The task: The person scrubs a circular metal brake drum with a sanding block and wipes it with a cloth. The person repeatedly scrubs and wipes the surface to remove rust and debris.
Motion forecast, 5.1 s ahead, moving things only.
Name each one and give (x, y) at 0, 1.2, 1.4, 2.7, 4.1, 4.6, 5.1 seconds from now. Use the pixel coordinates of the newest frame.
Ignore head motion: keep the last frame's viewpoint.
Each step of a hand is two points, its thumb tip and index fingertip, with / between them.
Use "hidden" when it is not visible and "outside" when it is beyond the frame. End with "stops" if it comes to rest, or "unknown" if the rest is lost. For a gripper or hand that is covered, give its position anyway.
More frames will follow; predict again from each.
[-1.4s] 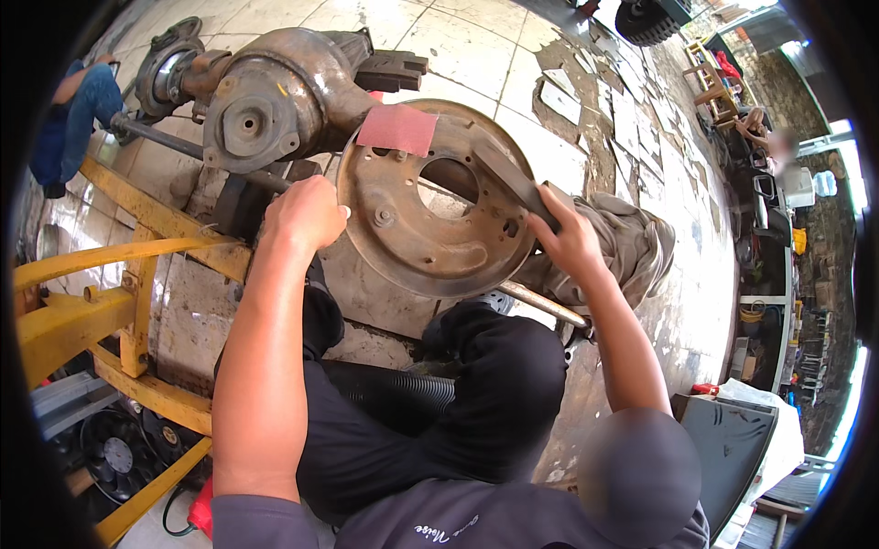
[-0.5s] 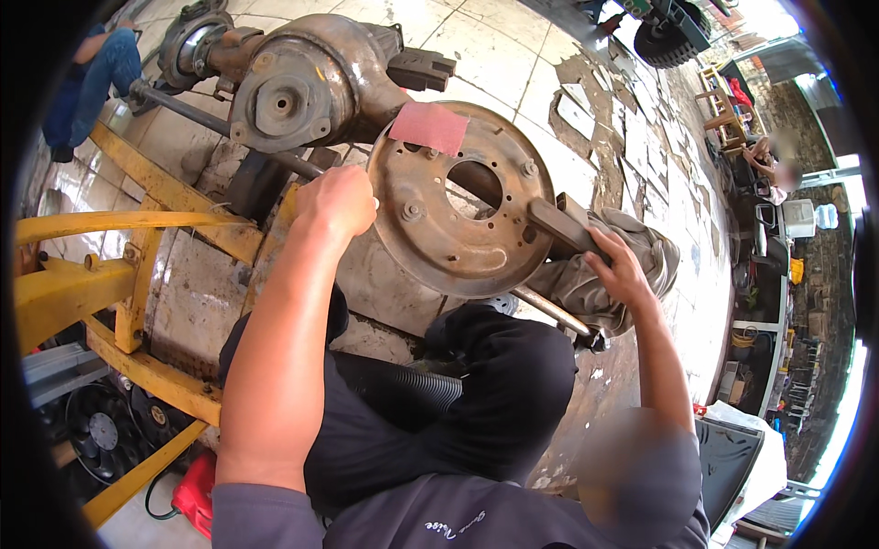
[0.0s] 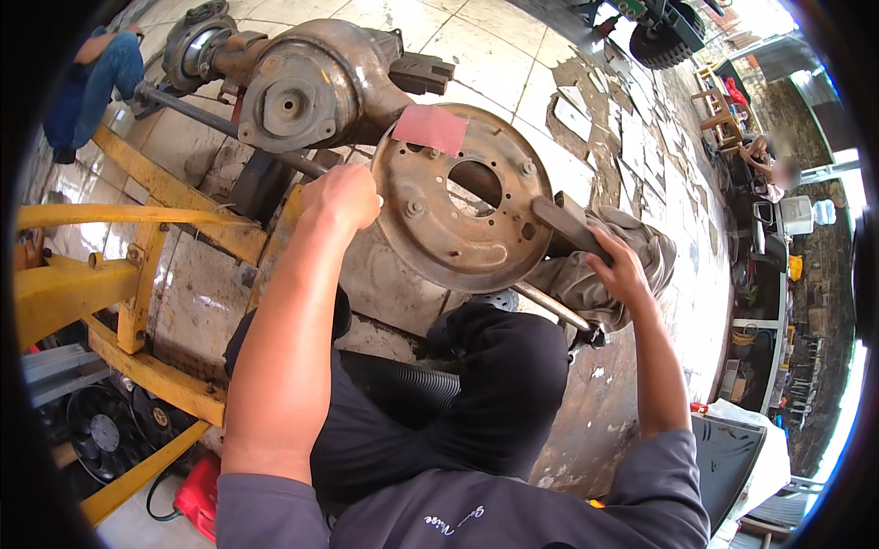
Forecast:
wooden-handled wire brush: (573, 229) (495, 193) (512, 235) (532, 218) (566, 271) (555, 233) (562, 215)
right hand: (588, 258)/(593, 225) (505, 247)/(521, 199) (524, 287)/(536, 241) (530, 262)/(549, 224) (566, 320)/(584, 283) (548, 275)/(570, 239) (562, 256)/(583, 220)

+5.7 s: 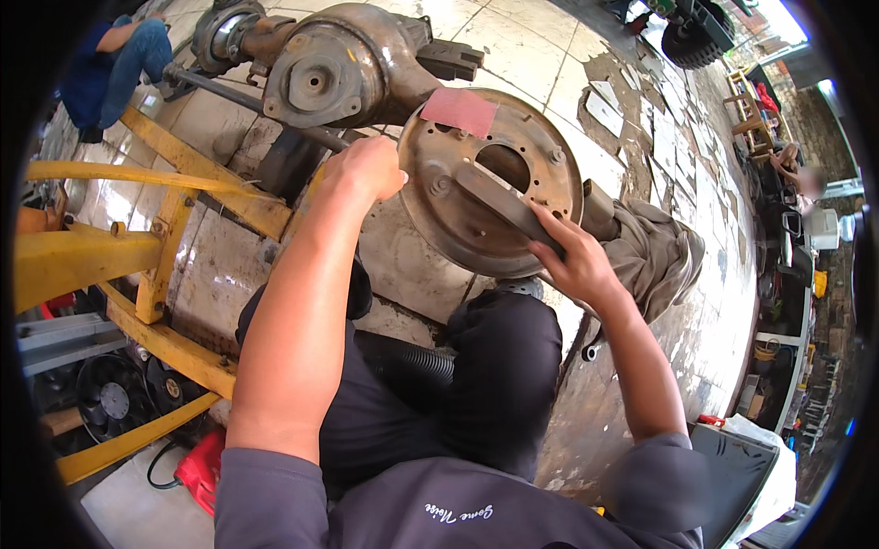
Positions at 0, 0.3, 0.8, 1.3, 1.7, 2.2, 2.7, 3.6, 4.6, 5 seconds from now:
wooden-handled wire brush: (508, 206) (510, 202) (524, 225) (540, 228) (587, 246) (538, 113) (370, 109) (388, 102) stops
grey cloth rag: (654, 255) (654, 255) (654, 255) (654, 255) (654, 255) (654, 255) (651, 260) (648, 266) (552, 249) (565, 232)
left hand: (400, 178)/(381, 172) (405, 178)/(387, 175) (405, 180)/(389, 171) (406, 177)/(389, 174) (402, 176)/(384, 172) (401, 177)/(380, 171) (419, 200)/(401, 198) (401, 192)/(380, 169) (392, 195)/(394, 191) (395, 190)/(394, 204)
right hand: (537, 248)/(537, 203) (536, 241)/(537, 199) (558, 259)/(553, 217) (569, 264)/(565, 223) (608, 281)/(612, 246) (570, 158)/(575, 129) (432, 92)/(406, 81) (639, 269)/(648, 250) (470, 225)/(471, 175) (535, 223)/(502, 204)

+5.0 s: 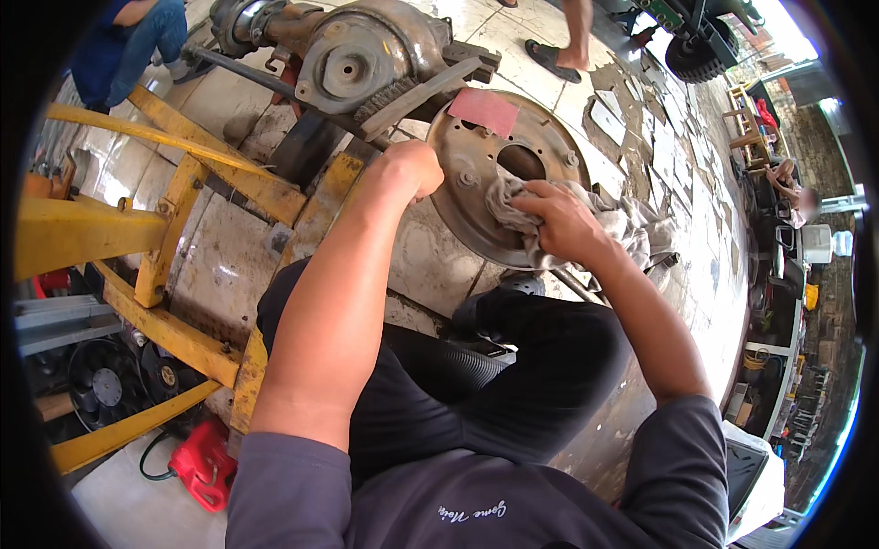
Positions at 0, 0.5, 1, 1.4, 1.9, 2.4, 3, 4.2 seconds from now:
grey cloth rag: (584, 226) (589, 234) (617, 248) (587, 248) (601, 242) (603, 238) (621, 252) (656, 246)
left hand: (417, 181)/(414, 195) (417, 176)/(418, 191) (416, 180)/(416, 190) (414, 179)/(414, 191) (418, 184)/(417, 189) (412, 179)/(414, 189) (425, 176)/(404, 193) (412, 174)/(395, 191)
right hand: (548, 221)/(520, 201) (551, 240)/(529, 206) (581, 267)/(561, 256) (509, 247)/(501, 212) (564, 236)/(551, 212) (541, 221)/(543, 208) (566, 259)/(551, 227) (667, 233)/(656, 207)

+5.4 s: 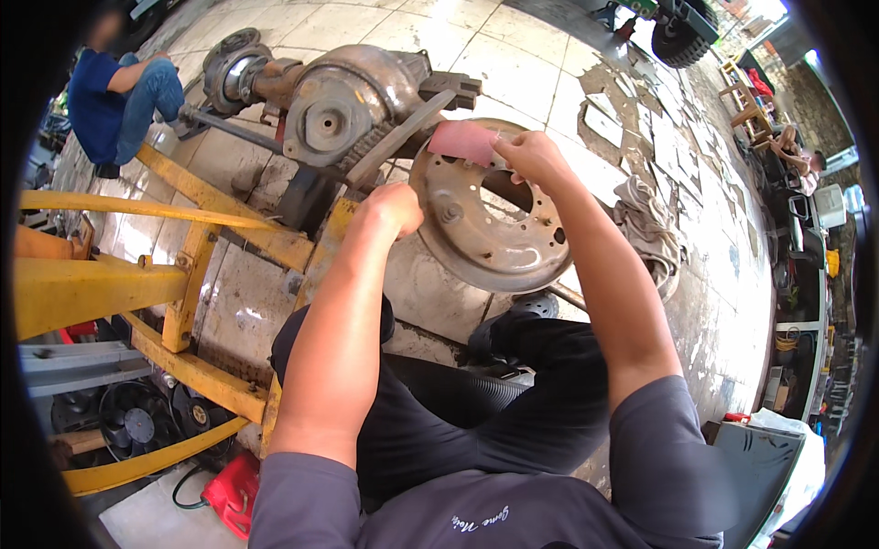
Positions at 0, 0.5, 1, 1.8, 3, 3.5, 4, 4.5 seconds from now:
red sandpaper piece with white back: (463, 141) (521, 138) (522, 260) (515, 263) (523, 264) (516, 263) (522, 258) (527, 253)
right hand: (496, 143)/(514, 162) (527, 138)/(526, 137) (511, 287)/(516, 241) (496, 288)/(505, 250) (502, 290)/(517, 251) (497, 289)/(509, 253) (499, 285)/(511, 250) (502, 283)/(513, 248)

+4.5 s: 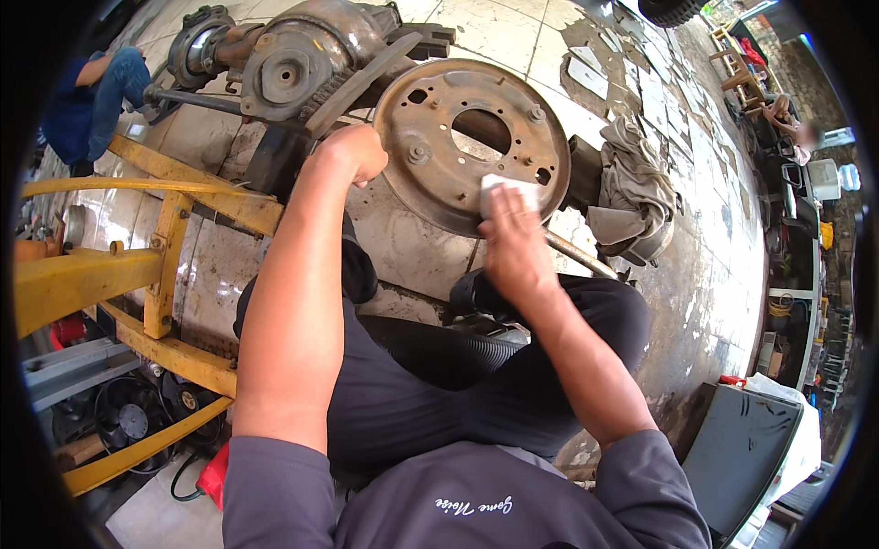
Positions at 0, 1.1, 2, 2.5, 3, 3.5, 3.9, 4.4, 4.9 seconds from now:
red sandpaper piece with white back: (510, 196) (503, 199) (525, 188) (515, 189) (499, 187) (509, 180) (493, 182) (496, 187) (504, 205)
left hand: (384, 156)/(362, 177) (384, 157)/(362, 177) (384, 156)/(360, 177) (384, 156)/(361, 177) (384, 155)/(362, 175) (388, 156)/(366, 175) (389, 155)/(370, 177) (385, 160)/(379, 169) (379, 159)/(376, 171)
right hand: (483, 230)/(495, 193) (483, 229)/(494, 192) (491, 222)/(502, 187) (488, 220)/(499, 185) (474, 222)/(484, 185) (483, 208)/(495, 172) (465, 221)/(478, 182) (474, 226)/(483, 179) (501, 232)/(487, 193)

